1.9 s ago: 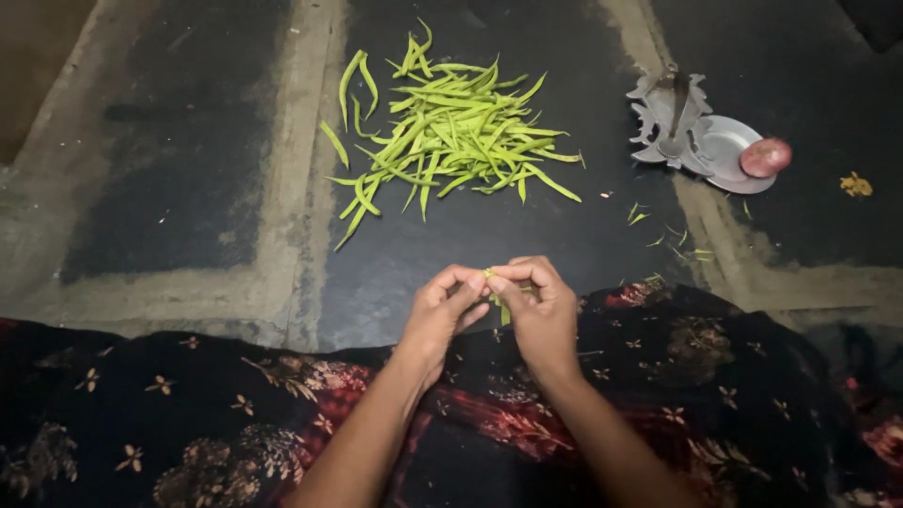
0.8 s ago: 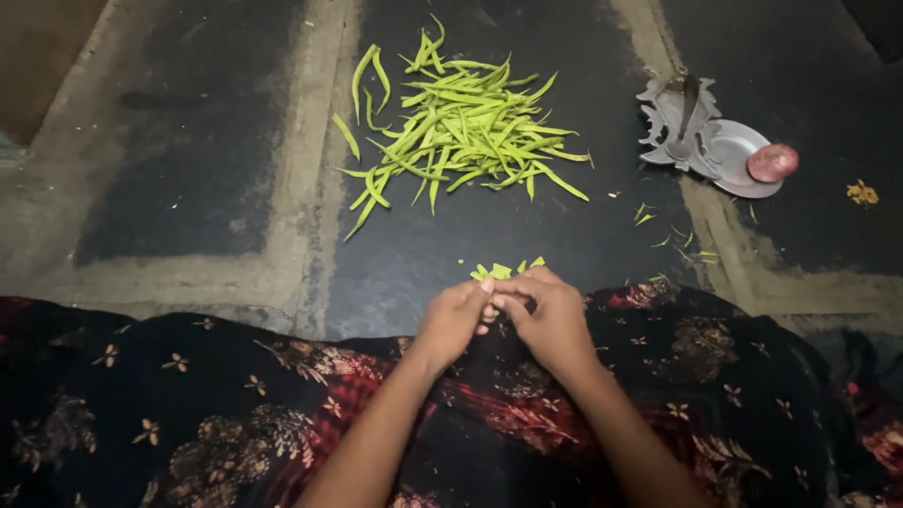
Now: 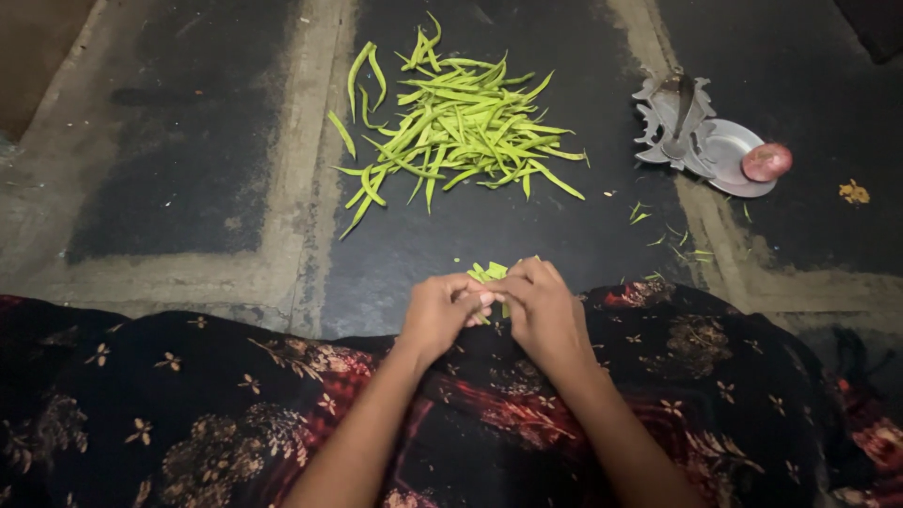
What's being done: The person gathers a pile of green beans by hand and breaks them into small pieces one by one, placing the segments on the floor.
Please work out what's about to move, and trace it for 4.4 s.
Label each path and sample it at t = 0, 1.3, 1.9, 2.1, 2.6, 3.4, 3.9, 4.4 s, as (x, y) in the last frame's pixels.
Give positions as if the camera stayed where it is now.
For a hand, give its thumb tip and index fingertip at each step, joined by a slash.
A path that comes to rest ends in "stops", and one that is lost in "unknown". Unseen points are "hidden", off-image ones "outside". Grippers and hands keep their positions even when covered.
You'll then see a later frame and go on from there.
green bean: (484, 294) (482, 292) (493, 271) (487, 262) (484, 287) (489, 277) (481, 280) (464, 277)
left hand: (490, 294)/(491, 297) (475, 290)/(472, 289) (482, 261)/(486, 285) (476, 257)/(486, 277) (486, 274)/(491, 300) (484, 269)/(490, 298) (478, 269)/(481, 296) (455, 254)/(486, 277)
right hand: (508, 291)/(494, 284) (508, 304)/(496, 293) (503, 269)/(501, 268) (500, 265)/(496, 262) (532, 271)/(529, 266) (501, 282)/(507, 268) (475, 295)/(484, 295) (648, 257)/(676, 235)

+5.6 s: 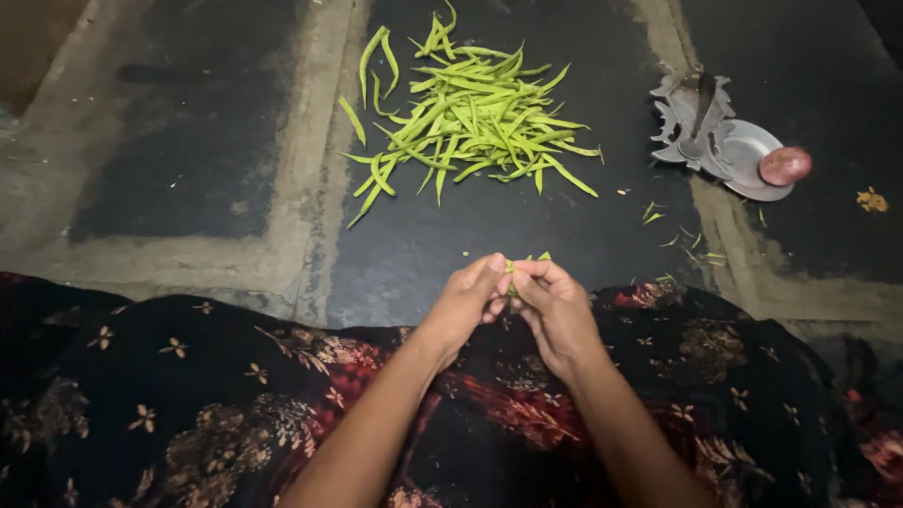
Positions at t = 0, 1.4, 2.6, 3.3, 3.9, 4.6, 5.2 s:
left hand: (501, 257)/(508, 286) (497, 258)/(504, 290) (493, 249)/(484, 298) (504, 267)/(500, 298) (513, 251)/(524, 278) (501, 256)/(505, 290) (500, 266)/(505, 295)
right hand: (521, 274)/(514, 271) (532, 274)/(532, 259) (688, 273)/(671, 257) (520, 281)/(515, 270) (538, 262)/(525, 267) (527, 274)/(528, 259) (503, 280)/(512, 277)

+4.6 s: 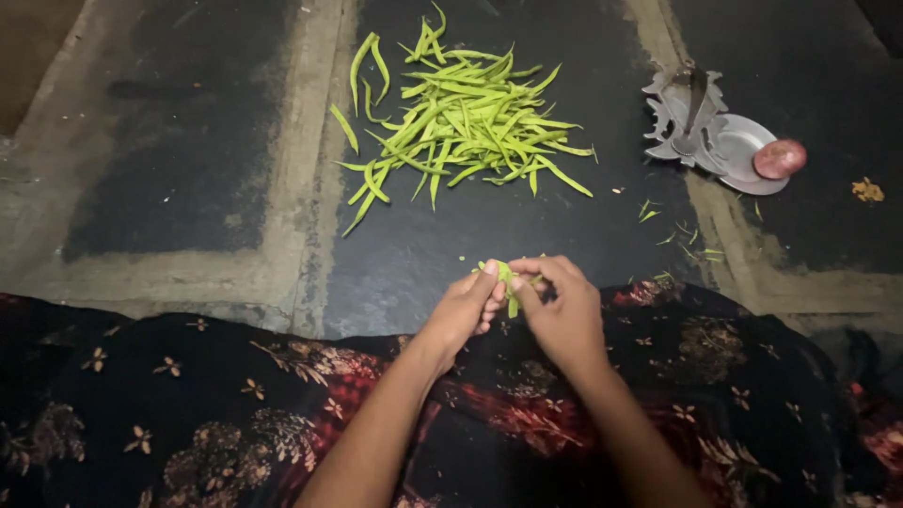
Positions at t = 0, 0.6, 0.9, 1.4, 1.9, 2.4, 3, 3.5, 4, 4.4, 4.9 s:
green bean: (501, 271) (492, 287) (473, 274) hidden hidden hidden hidden hidden hidden hidden hidden
green bean: (533, 179) (533, 179) (533, 179) (533, 179) (520, 168) (564, 193) (491, 293) (501, 313) (501, 308) (493, 305) (471, 288)
left hand: (492, 264)/(497, 298) (491, 274)/(498, 303) (477, 261)/(471, 287) (486, 265)/(482, 249) (474, 262)/(476, 253) (474, 264)/(474, 256) (491, 293)/(491, 288) (488, 310)/(490, 306) (486, 315)/(489, 314) (483, 313)/(486, 311) (480, 293)/(475, 289)
right hand: (519, 282)/(519, 266) (495, 290)/(503, 286) (583, 253)/(578, 254) (652, 242)/(656, 232) (524, 189)/(541, 188) (585, 215)/(586, 223) (512, 288)/(506, 288) (514, 304)/(510, 309) (505, 304)/(515, 307) (504, 304)/(510, 308) (765, 261)/(793, 258)

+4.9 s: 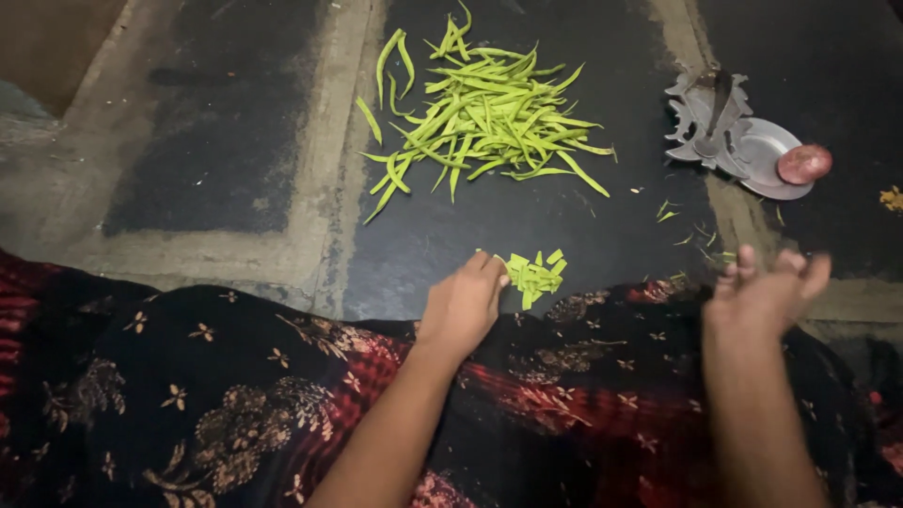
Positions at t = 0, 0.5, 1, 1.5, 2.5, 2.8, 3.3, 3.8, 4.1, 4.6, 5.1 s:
green bean: (498, 265) (506, 266) (521, 277) (530, 264) (526, 271) (505, 271) (498, 268) (513, 281) (518, 277) (529, 259) (540, 256)
left hand: (504, 278)/(498, 274) (506, 277)/(501, 276) (516, 272)/(511, 283) (520, 256)/(522, 281) (518, 268)/(518, 295) (501, 260)/(512, 279) (488, 237)/(512, 271) (511, 263)/(516, 283) (516, 270)/(515, 286) (514, 253)/(524, 277) (527, 260)/(540, 283)
right hand: (792, 257)/(822, 255) (585, 261)/(582, 232) (528, 283)/(527, 274) (539, 267)/(535, 263) (532, 274)/(536, 263) (502, 297)/(506, 291) (632, 246)/(625, 242) (523, 286)/(522, 277) (527, 280)/(528, 273) (538, 261)/(538, 260) (560, 260)/(553, 262)

